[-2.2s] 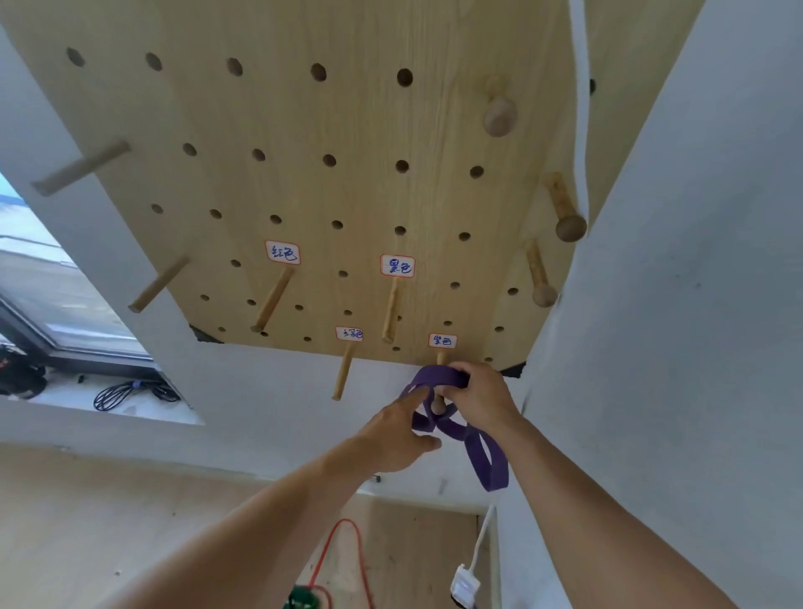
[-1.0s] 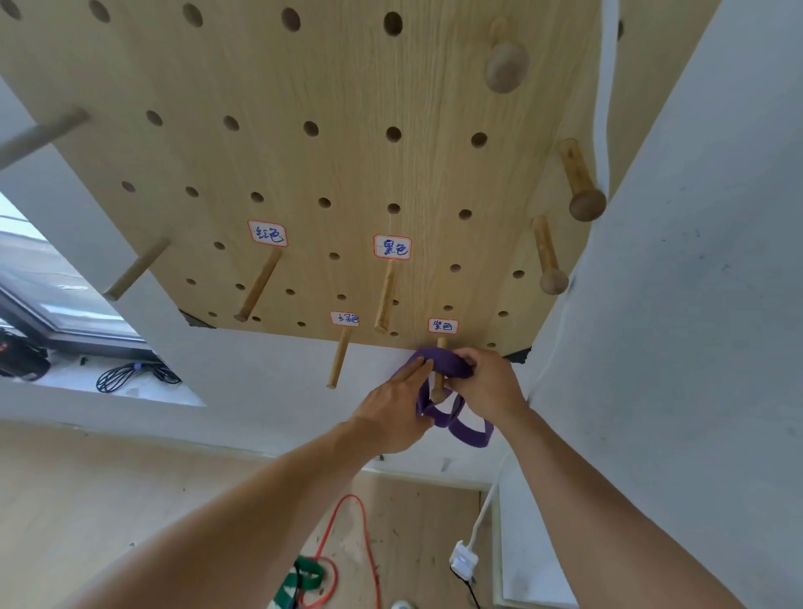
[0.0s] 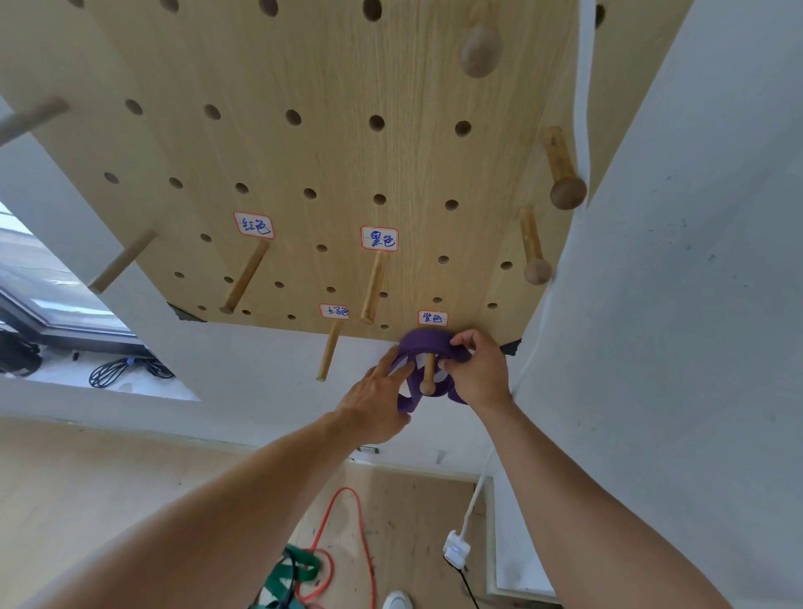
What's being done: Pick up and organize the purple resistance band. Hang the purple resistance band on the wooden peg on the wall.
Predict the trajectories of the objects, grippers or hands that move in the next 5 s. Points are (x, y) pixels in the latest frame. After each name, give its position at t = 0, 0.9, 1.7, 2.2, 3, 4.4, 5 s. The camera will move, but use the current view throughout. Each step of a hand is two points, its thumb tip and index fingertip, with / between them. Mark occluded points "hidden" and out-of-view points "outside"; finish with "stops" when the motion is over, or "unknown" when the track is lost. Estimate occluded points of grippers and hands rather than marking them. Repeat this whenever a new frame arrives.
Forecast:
purple resistance band: (429, 362) (416, 376) hidden hidden hidden hidden hidden
green resistance band: (289, 575) (289, 575) (289, 575) outside outside outside outside
black resistance band: (289, 584) (289, 584) (289, 584) (289, 584) outside outside outside
left hand: (408, 417)/(415, 359) (297, 522)/(292, 465) outside outside outside outside outside
right hand: (444, 364)/(452, 346) (403, 469)/(403, 450) outside outside outside outside outside

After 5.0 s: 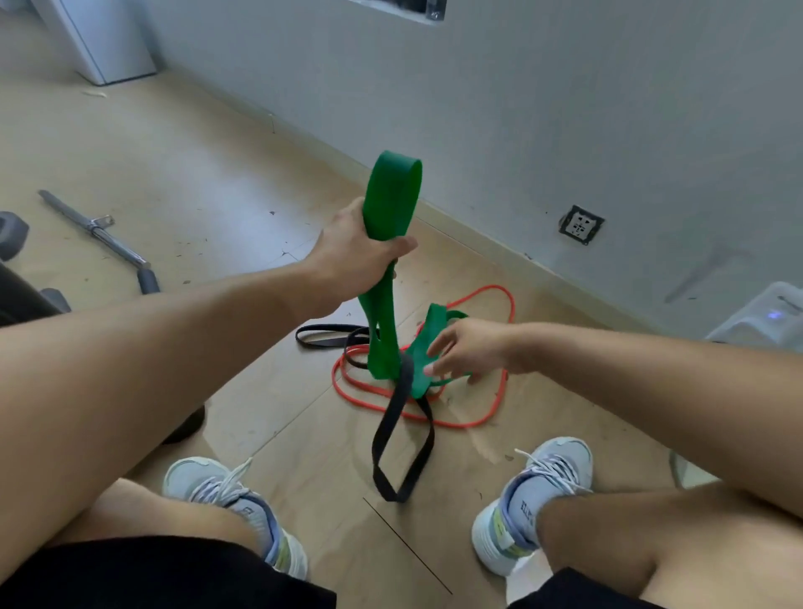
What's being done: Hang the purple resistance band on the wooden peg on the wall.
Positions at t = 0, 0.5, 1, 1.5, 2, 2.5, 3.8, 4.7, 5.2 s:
green resistance band: (386, 276) (372, 288) (376, 350) (396, 352) (397, 348) (400, 353) (405, 309) (406, 264) (449, 305)
black resistance band: (391, 404) (426, 373) (449, 309) (426, 315) (412, 340) (418, 354) (343, 410) stops
left hand: (412, 236)/(395, 229) (399, 250)/(384, 245) (338, 332)/(341, 316) (384, 343)/(382, 322) (391, 327)/(392, 290) (401, 314)/(409, 330) (401, 258)/(410, 260) (303, 235)/(297, 274) (442, 306)/(439, 225)
right hand: (424, 372)/(430, 358) (427, 325)/(425, 322) (460, 259)/(456, 243) (431, 281)/(414, 245) (417, 313)/(405, 277) (424, 304)/(404, 285) (438, 225)/(445, 176) (436, 280)/(452, 258) (416, 280)/(425, 242)

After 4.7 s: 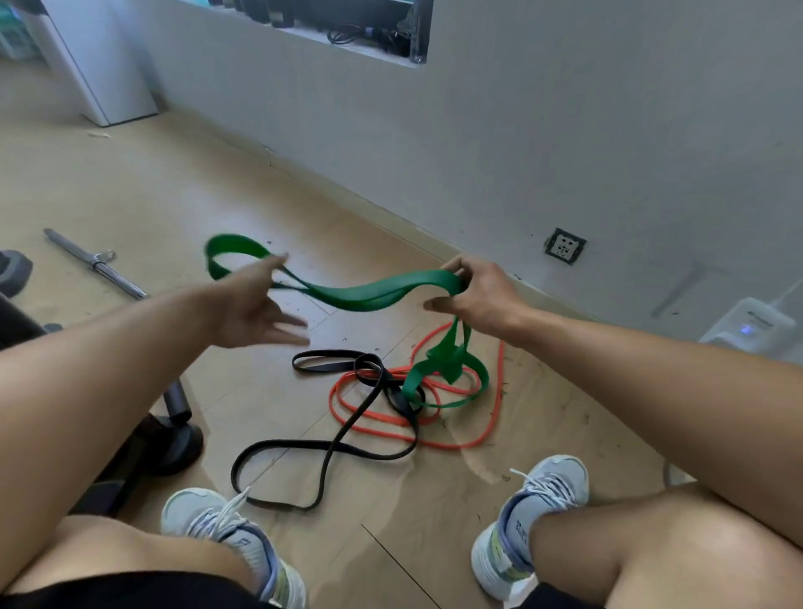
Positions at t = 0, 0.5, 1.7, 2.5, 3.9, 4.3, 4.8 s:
green resistance band: (395, 291) (436, 331) (414, 280) (393, 302) (362, 384) (341, 364) (342, 358)
left hand: (296, 269)/(291, 305) (426, 333)/(421, 257) (343, 343)/(335, 299) (432, 260)/(397, 261) (363, 199)/(329, 223) (326, 274)/(292, 271) (326, 281)/(291, 280)
right hand: (422, 307)/(437, 286) (401, 309)/(409, 273) (420, 296)/(425, 268) (419, 358)/(412, 321) (444, 364)/(449, 360) (449, 381)/(459, 396) (486, 325)/(480, 325)

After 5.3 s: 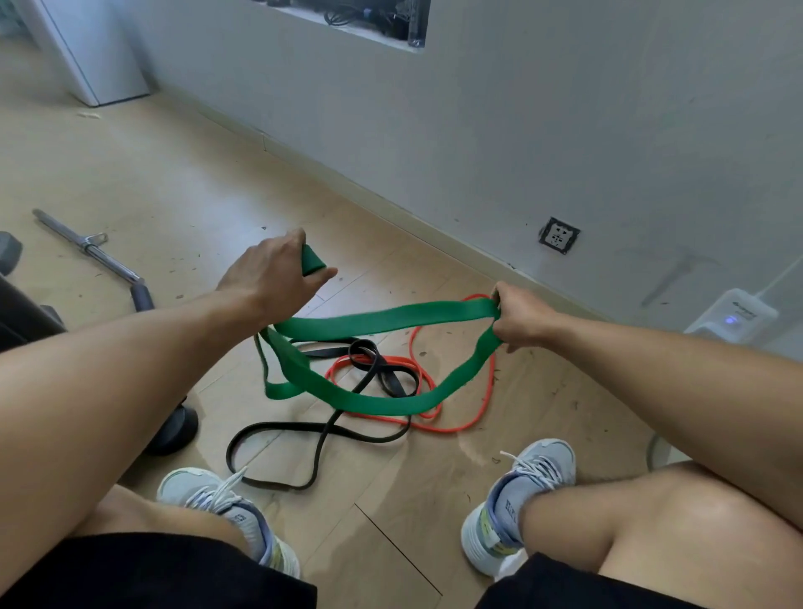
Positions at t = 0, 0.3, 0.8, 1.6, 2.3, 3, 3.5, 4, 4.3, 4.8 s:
green resistance band: (364, 329) (317, 326) (383, 312) (375, 275) (388, 270) (382, 279) (406, 290) (380, 288) (386, 269) (390, 278)
left hand: (334, 260)/(297, 259) (343, 224)/(308, 235) (401, 228)/(377, 235) (394, 201)/(373, 208) (378, 238)/(368, 222) (406, 225)/(392, 215) (444, 205)/(417, 208) (381, 127)/(367, 146) (434, 140)/(416, 149) (347, 109)/(334, 130)
right hand: (498, 330)/(497, 313) (499, 390)/(507, 355) (397, 306)/(389, 259) (422, 280)/(414, 255) (437, 228)/(430, 196) (418, 249)/(411, 212) (381, 332)/(376, 285) (347, 362)/(364, 330) (308, 345)/(341, 290) (368, 319)/(366, 305)

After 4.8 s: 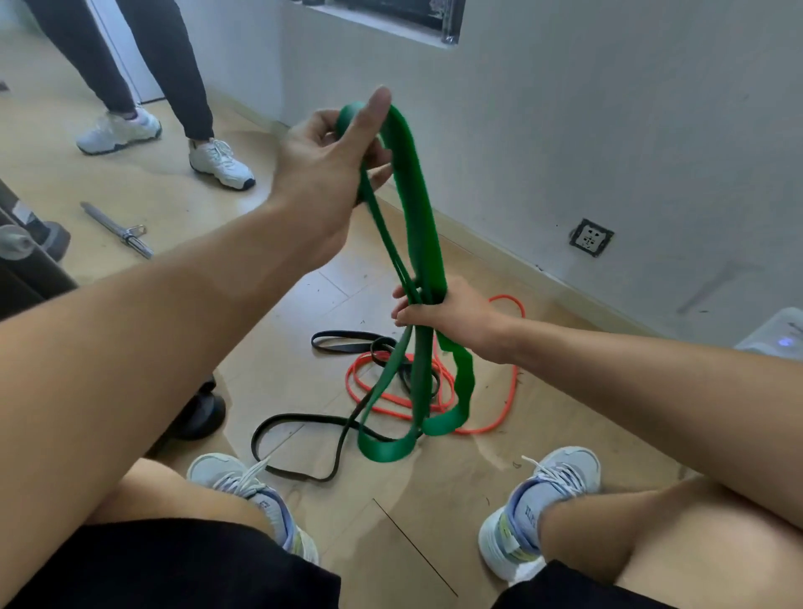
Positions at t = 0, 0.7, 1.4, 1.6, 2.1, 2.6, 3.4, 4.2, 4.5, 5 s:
green resistance band: (420, 276) (438, 296) (470, 338) (444, 331) (432, 333) (416, 327) (429, 348) outside outside outside
left hand: (386, 107)/(371, 127) (314, 175)/(321, 193) (391, 323)/(382, 286) (444, 342)/(434, 292) (431, 318)/(426, 292) (431, 306)/(423, 283) (440, 300)/(443, 292) unknown
right hand: (396, 316)/(394, 302) (458, 328)/(453, 313) (446, 320)/(441, 286) (441, 326)/(443, 280) (433, 333)/(431, 296) (443, 308)/(439, 281) (448, 316)/(444, 299) unknown

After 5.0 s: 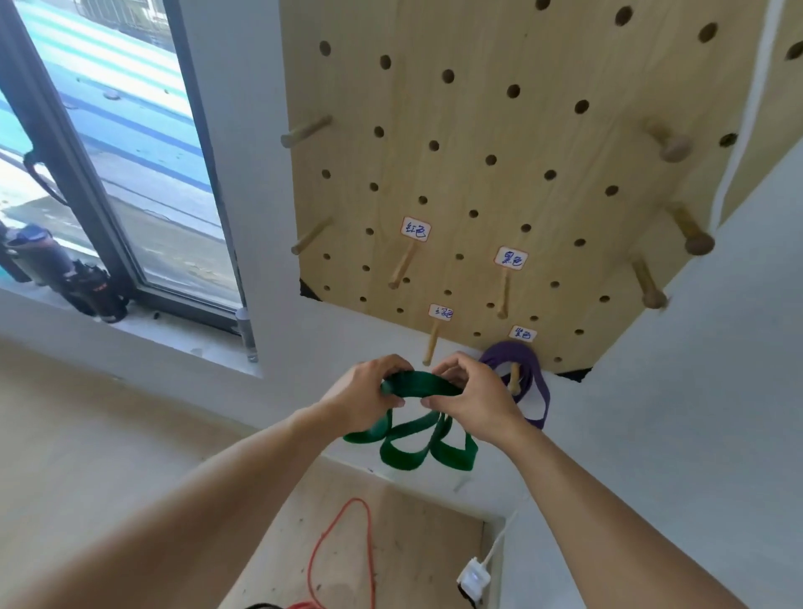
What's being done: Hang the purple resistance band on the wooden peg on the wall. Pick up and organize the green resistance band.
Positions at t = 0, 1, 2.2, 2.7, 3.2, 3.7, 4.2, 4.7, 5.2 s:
green resistance band: (418, 412) (426, 371) (411, 360) (432, 359) (432, 359) hidden hidden hidden hidden
black resistance band: (263, 605) (263, 605) (263, 605) (263, 605) (263, 605) (263, 605) (263, 605) outside outside
left hand: (399, 400)/(410, 373) (419, 333)/(428, 320) (380, 395)/(378, 375) (252, 574)/(250, 547) outside outside outside outside outside
right hand: (422, 401)/(434, 377) (435, 339)/(447, 328) (436, 346)/(433, 339) (334, 510)/(320, 507) outside outside outside outside outside

